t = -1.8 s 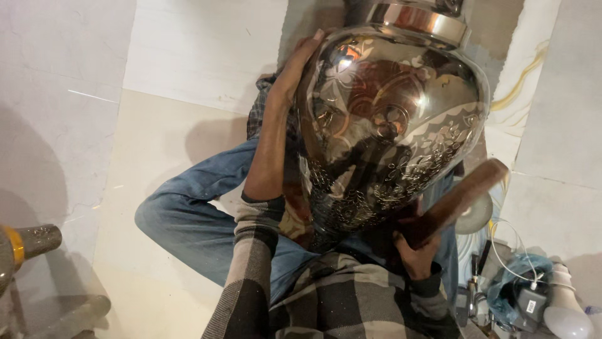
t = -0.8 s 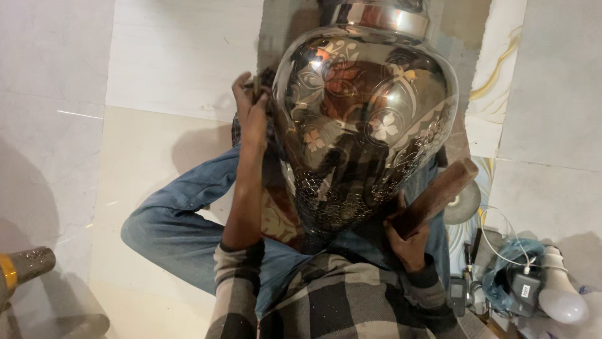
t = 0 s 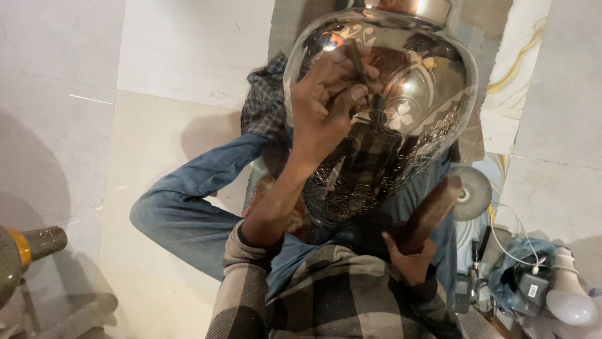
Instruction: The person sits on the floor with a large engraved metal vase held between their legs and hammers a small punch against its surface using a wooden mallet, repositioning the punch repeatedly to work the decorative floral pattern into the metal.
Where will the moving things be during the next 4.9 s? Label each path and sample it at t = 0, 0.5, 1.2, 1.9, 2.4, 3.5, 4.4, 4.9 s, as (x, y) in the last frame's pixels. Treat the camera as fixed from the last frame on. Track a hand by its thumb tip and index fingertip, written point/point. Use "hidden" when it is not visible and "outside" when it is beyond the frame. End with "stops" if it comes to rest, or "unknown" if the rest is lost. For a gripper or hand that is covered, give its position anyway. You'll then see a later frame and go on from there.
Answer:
wooden mallet stick: (431, 216) (434, 191) (437, 175) (362, 142) (300, 140) (418, 126) (443, 128) (377, 116)
small metal punch: (357, 64) (340, 129) (338, 129) hidden hidden hidden (355, 132) hidden
left hand: (360, 89)/(363, 54) (352, 144)/(346, 118) (357, 135)/(344, 120) (363, 146)/(352, 143) (363, 147)/(358, 159) (382, 141)/(406, 139) (349, 131)/(355, 119) (351, 151)/(360, 129)
right hand: (387, 235)/(395, 229) (392, 222)/(404, 215) (397, 224)/(407, 215) (469, 198)/(456, 140) (437, 164)/(438, 124) (483, 200)/(502, 168) (451, 199)/(478, 195) (504, 152)/(488, 111)

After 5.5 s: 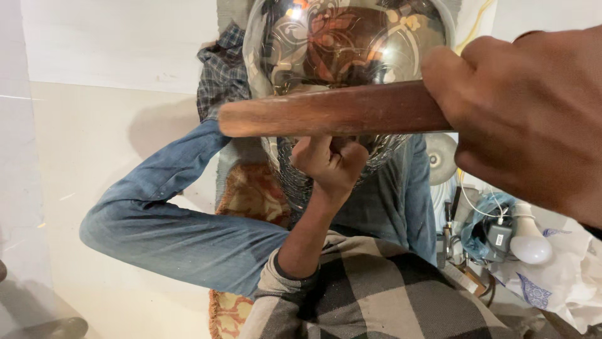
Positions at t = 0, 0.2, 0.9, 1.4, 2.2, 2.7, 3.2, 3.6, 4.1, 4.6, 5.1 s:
wooden mallet stick: (340, 110) (342, 103) (343, 66) (279, 156) (345, 113) (320, 91) (349, 132) (325, 121) (302, 142) (344, 119) (407, 120)
left hand: (339, 138)/(344, 123) (330, 130)/(332, 112) (336, 127)/(354, 115) (371, 153)/(340, 123) (352, 137)/(351, 121) (334, 132)/(346, 115) (348, 130)/(343, 118) (345, 135)/(336, 130) (377, 130)/(350, 111) (347, 127)/(356, 119) (360, 132)/(400, 117)
right hand: (468, 124)/(462, 88) (474, 135)/(474, 94) (478, 152)/(480, 104) (454, 162)/(421, 106) (479, 161)/(467, 104) (478, 153)/(480, 107) (480, 140)/(481, 108) (467, 158)/(451, 107) (442, 151)/(448, 110) (473, 160)/(474, 116) (458, 187)/(469, 155)

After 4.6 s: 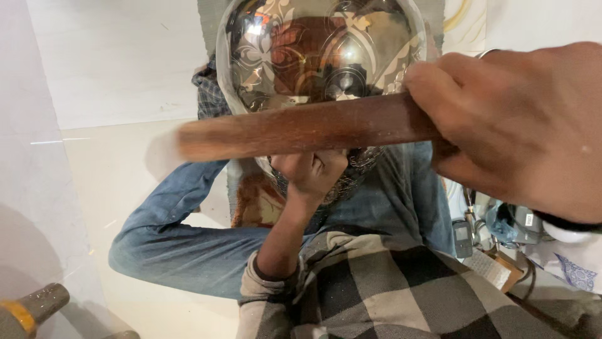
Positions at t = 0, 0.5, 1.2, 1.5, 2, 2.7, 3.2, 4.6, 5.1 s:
wooden mallet stick: (312, 127) (388, 113) (435, 127) (354, 136) (304, 150) (231, 192) (326, 140) (429, 152) (349, 101)
small metal punch: hidden hidden (345, 130) hidden hidden hidden hidden (290, 109) (308, 141)
left hand: (323, 132)/(327, 124) (335, 135)/(367, 116) (322, 134)/(340, 111) (320, 132)/(319, 119) (336, 145)/(318, 130) (335, 156)/(317, 132) (336, 134)/(337, 128) (316, 115)/(295, 89) (312, 140)/(305, 131)
right hand: (449, 149)/(439, 104) (452, 174)/(457, 140) (412, 182)/(426, 176) (490, 168)/(480, 131) (440, 160)/(425, 116) (386, 158)/(379, 115) (446, 154)/(449, 119) (391, 203)/(399, 201) (389, 159)/(405, 133)

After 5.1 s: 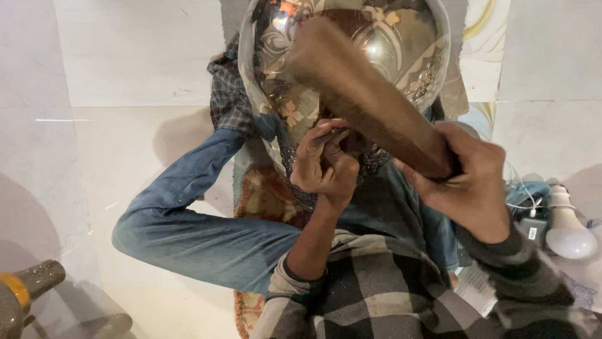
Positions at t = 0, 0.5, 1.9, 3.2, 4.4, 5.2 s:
wooden mallet stick: (372, 101) (321, 162) (384, 100) (385, 94) (303, 146) (358, 138)
small metal punch: (325, 137) hidden hidden (344, 128) hidden hidden
left hand: (330, 137)/(324, 127) (359, 155)/(328, 128) (340, 153)/(353, 128) (331, 127)/(338, 115) (345, 155)/(333, 125) (329, 150)/(341, 136)
right hand: (406, 161)/(424, 137) (423, 154)/(437, 131) (471, 168)/(477, 129) (423, 147)/(447, 128) (449, 180)/(432, 128) (452, 168)/(450, 133)

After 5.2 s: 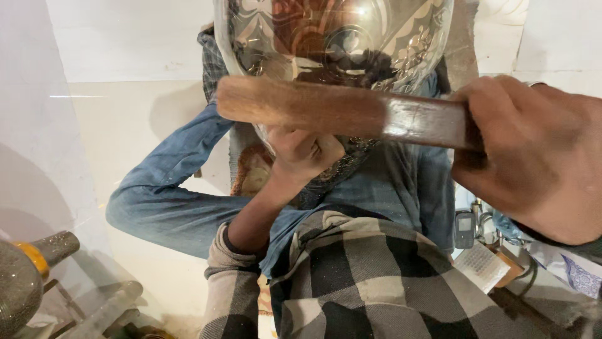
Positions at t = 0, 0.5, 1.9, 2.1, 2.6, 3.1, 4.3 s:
wooden mallet stick: (350, 113) (388, 91) (465, 111) (452, 94) (403, 96) (349, 77) (510, 148)
small metal punch: hidden hidden (365, 92) (385, 105) hidden hidden (384, 128)
left hand: (322, 127)/(334, 111) (327, 132)/(350, 112) (332, 103)/(360, 77) (343, 105)/(376, 91) (343, 123)/(357, 112) (328, 134)/(335, 117) (340, 145)/(376, 114)
right hand: (453, 149)/(453, 108) (447, 159)/(465, 124) (406, 174)/(421, 166) (411, 165)/(428, 165) (470, 153)/(494, 129) (464, 143)/(465, 96) (441, 174)/(462, 179)

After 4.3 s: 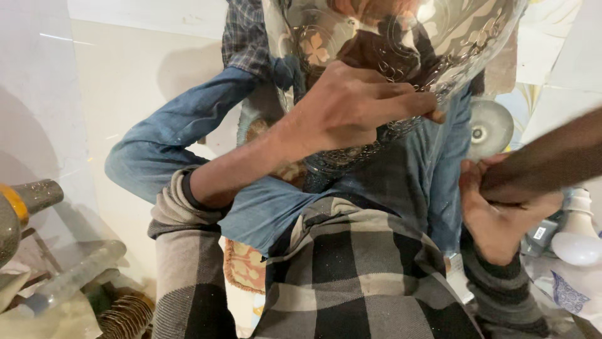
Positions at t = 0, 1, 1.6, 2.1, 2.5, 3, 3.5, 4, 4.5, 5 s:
wooden mallet stick: (550, 158) (480, 134) (475, 128) (564, 98) (379, 82) (373, 69) (453, 116) (526, 208) (479, 135) (549, 107)
small metal punch: (432, 115) (431, 78) (423, 89) (416, 98) hidden hidden hidden (420, 142) (430, 110) (433, 103)
left hand: (375, 127)/(429, 97) (370, 95)/(418, 69) (384, 96)/(438, 92) (371, 106)/(406, 83) (353, 111)/(363, 100) (347, 104)/(358, 92) (365, 112)/(419, 103) (386, 120)/(429, 131) (379, 92)/(430, 94) (377, 93)/(434, 86)
right hand: (467, 175)/(489, 183) (411, 178)/(422, 180) (472, 180)/(494, 185) (496, 169)/(527, 151) (496, 141)/(501, 100) (488, 161)/(501, 110) (463, 170)/(489, 168) (428, 166)/(440, 169) (420, 179)/(432, 178) (469, 159)/(502, 158)

